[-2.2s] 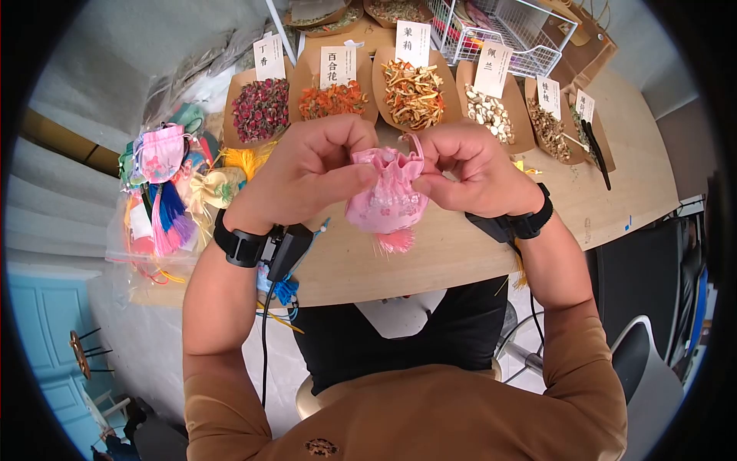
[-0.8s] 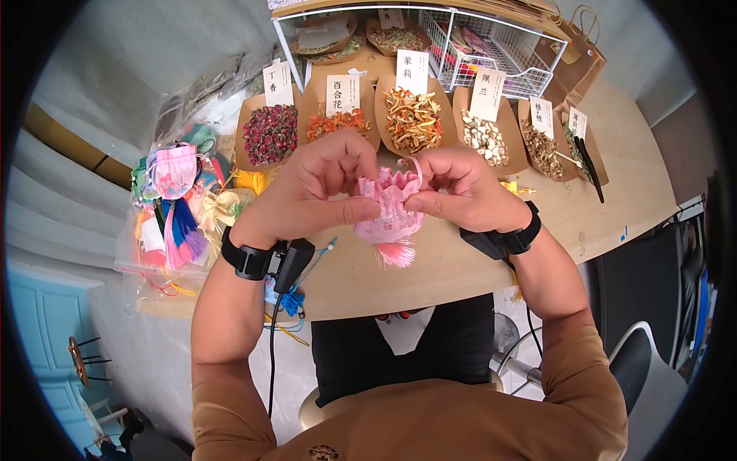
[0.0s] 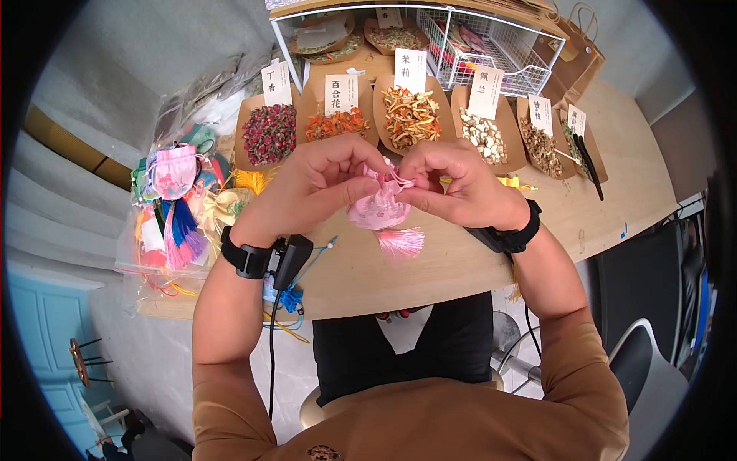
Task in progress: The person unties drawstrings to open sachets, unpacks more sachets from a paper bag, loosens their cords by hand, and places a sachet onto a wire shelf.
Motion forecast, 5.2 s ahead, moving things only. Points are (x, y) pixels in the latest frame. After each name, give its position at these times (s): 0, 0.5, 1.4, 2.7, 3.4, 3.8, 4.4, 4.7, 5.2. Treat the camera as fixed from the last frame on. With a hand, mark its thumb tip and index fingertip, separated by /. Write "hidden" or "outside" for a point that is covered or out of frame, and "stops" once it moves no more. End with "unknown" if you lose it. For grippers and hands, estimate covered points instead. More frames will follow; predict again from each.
pink sachet with pink tassel: (380, 204) (387, 220) (397, 222) (395, 213) (390, 203) (383, 208) (390, 183) (399, 142) (473, 77)
left hand: (374, 189)/(384, 171) (376, 213)/(373, 200) (380, 231)/(380, 212) (372, 230)/(363, 213) (362, 230)/(358, 213) (358, 222)/(360, 214) (356, 209)/(349, 195) (371, 167)/(361, 153) (419, 126)/(405, 96)
right hand: (405, 195)/(410, 184) (411, 202)/(413, 193) (424, 206)/(417, 198) (432, 211)/(429, 202) (422, 207)/(417, 199) (422, 215)/(418, 211) (415, 213)/(406, 143) (417, 176)/(404, 121) (495, 81)/(481, 72)

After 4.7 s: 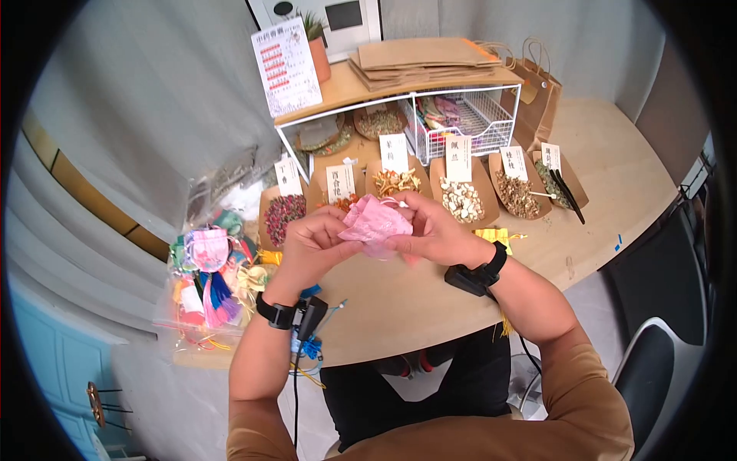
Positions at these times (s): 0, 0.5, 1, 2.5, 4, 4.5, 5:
pink sachet with pink tassel: (375, 224) (425, 161) (422, 163) (399, 174) (403, 179) (401, 176) (398, 172)
left hand: (359, 244)/(350, 235) (389, 209)/(377, 187) (374, 228)/(369, 225) (373, 162)/(369, 147) (391, 170)/(390, 168) (391, 165)/(388, 165) (384, 160)/(386, 158)
right hand: (390, 247)/(378, 208) (442, 160)/(433, 154) (434, 167)/(439, 163) (411, 172)/(420, 160) (417, 160)/(412, 154) (420, 153)/(417, 146) (416, 165)/(417, 168)

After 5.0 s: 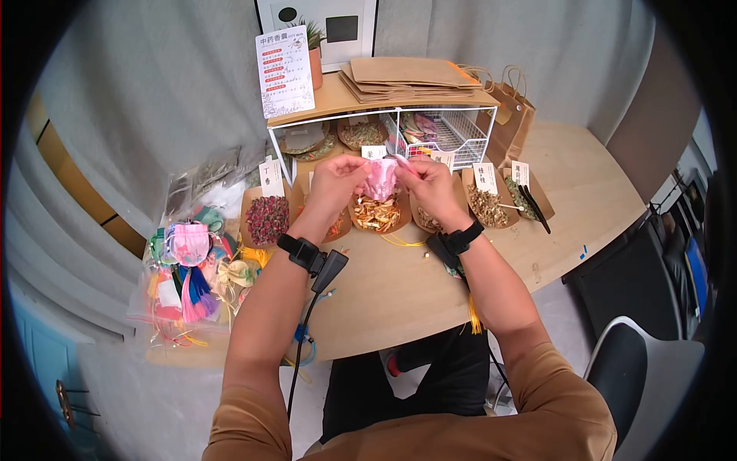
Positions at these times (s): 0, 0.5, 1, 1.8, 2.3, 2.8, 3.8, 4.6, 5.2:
pink sachet with pink tassel: (381, 179) (380, 176) (380, 175) (386, 178) (385, 177) (387, 176) (394, 164) (405, 142) (401, 138)
left hand: (369, 166)/(371, 164) (368, 165)/(369, 161) (369, 168)/(370, 161) (377, 170)/(377, 164) (376, 169)/(375, 163) (377, 169)/(378, 162) (385, 170)/(387, 165) (385, 179)/(385, 148) (395, 161)/(392, 151)
right hand: (398, 173)/(398, 175) (399, 169)/(399, 174) (398, 168)/(397, 174) (394, 173)/(393, 173) (396, 170)/(396, 172) (394, 172)/(394, 173) (406, 160)/(405, 161) (425, 146)/(419, 147) (423, 153)/(412, 148)

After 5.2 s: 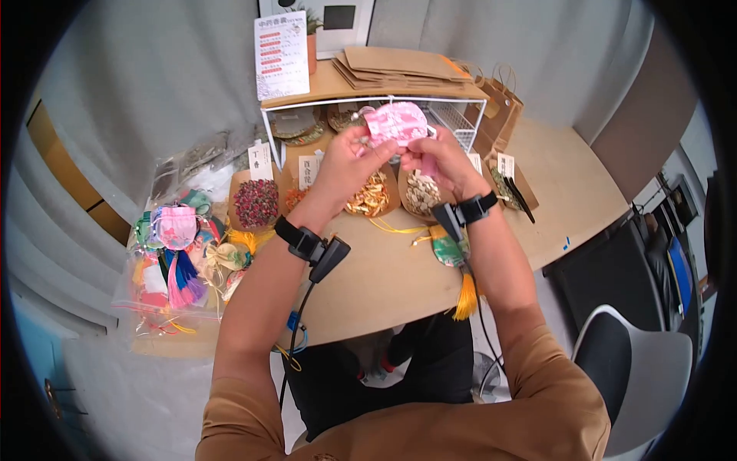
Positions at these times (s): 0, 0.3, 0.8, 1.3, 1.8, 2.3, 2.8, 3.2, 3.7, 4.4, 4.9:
pink sachet with pink tassel: (396, 123) (410, 142) (422, 171) (410, 198) (439, 279) (510, 249) (567, 194) (555, 205) (551, 206) (571, 187) (449, 133)
green and yellow sachet with yellow tassel: (448, 247) (448, 247) (468, 259) (486, 257) (468, 298) (534, 247) (570, 189) (556, 199) (553, 200) (578, 183) (453, 121)
left hand: (391, 145)/(387, 135) (401, 146)/(397, 137) (414, 161)/(415, 158) (404, 202)/(403, 196) (428, 283)/(432, 277) (373, 298)/(371, 301) (352, 313)/(347, 314) (353, 312)/(348, 312) (279, 294)/(273, 290) (245, 307)/(235, 289) (319, 322)/(315, 325)
right hand: (416, 139)/(406, 134) (417, 170)/(409, 164) (471, 255)/(472, 232) (476, 258)/(480, 247) (453, 283)/(461, 284) (528, 229)/(531, 228) (580, 190)/(576, 191) (568, 201)/(564, 200) (565, 210)/(565, 213) (583, 189)/(580, 192) (474, 117)/(473, 120)

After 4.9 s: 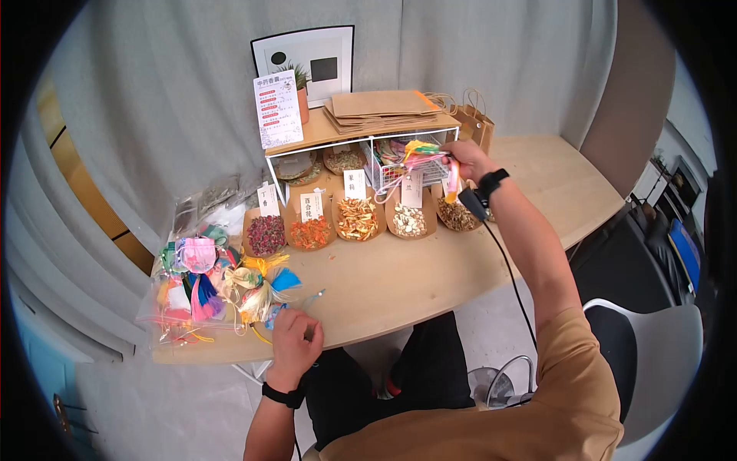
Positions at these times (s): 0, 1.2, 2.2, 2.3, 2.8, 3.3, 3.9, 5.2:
green and yellow sachet with yellow tassel: (423, 151) (401, 154) stops
gold sachet with cream tassel: (243, 281) (243, 281) (243, 281) (243, 281) (243, 281) (241, 291) (237, 285) (324, 242)
left hand: (318, 325)/(314, 327) (310, 327)/(305, 328) (251, 340)/(245, 340) (252, 341)/(245, 339) (248, 318)/(238, 305) (223, 279)/(228, 278) (238, 288)/(214, 273) (328, 257)/(314, 220)
right hand: (442, 144)/(442, 147) (415, 141)/(411, 135) (416, 165)/(424, 166) (417, 161)/(426, 161) (418, 160)/(422, 158) (332, 273)/(329, 268) (304, 337)/(280, 315) (355, 211)/(341, 222)

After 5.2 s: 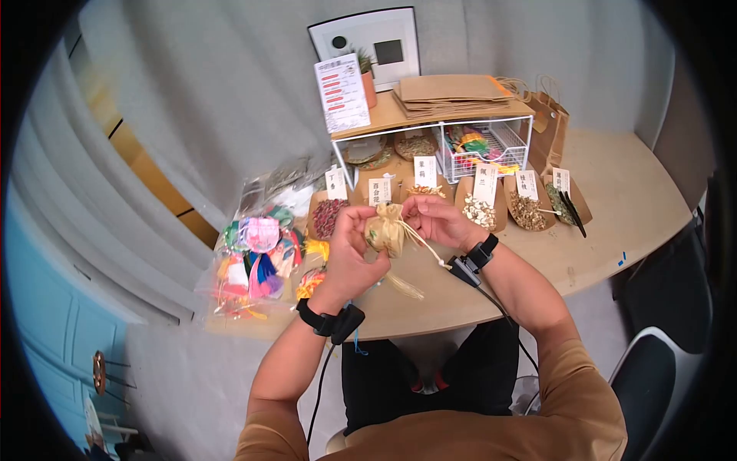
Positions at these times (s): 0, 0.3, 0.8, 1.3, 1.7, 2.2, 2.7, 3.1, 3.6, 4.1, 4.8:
gold sachet with cream tassel: (386, 232) (422, 237) (411, 253) (415, 259) (418, 252) (413, 242) (418, 250) (419, 246) (411, 251) stops
left hand: (386, 250)/(373, 210) (418, 249)/(421, 227) (418, 268)/(417, 246) (418, 269)/(405, 252) (414, 259)/(408, 246) (410, 246)/(406, 238) (408, 252)/(401, 249) (404, 249)/(398, 242) (399, 258)/(398, 243) (402, 250)/(397, 235) (401, 248)/(400, 241)
right hand: (419, 203)/(404, 213) (433, 215)/(428, 221) (417, 245)/(424, 248) (419, 251)/(423, 252) (421, 240)/(423, 242) (415, 241)/(424, 235) (423, 248)/(428, 241) (427, 240)/(427, 235) (422, 257)/(422, 245) (424, 252)/(424, 241) (421, 242)/(420, 234)

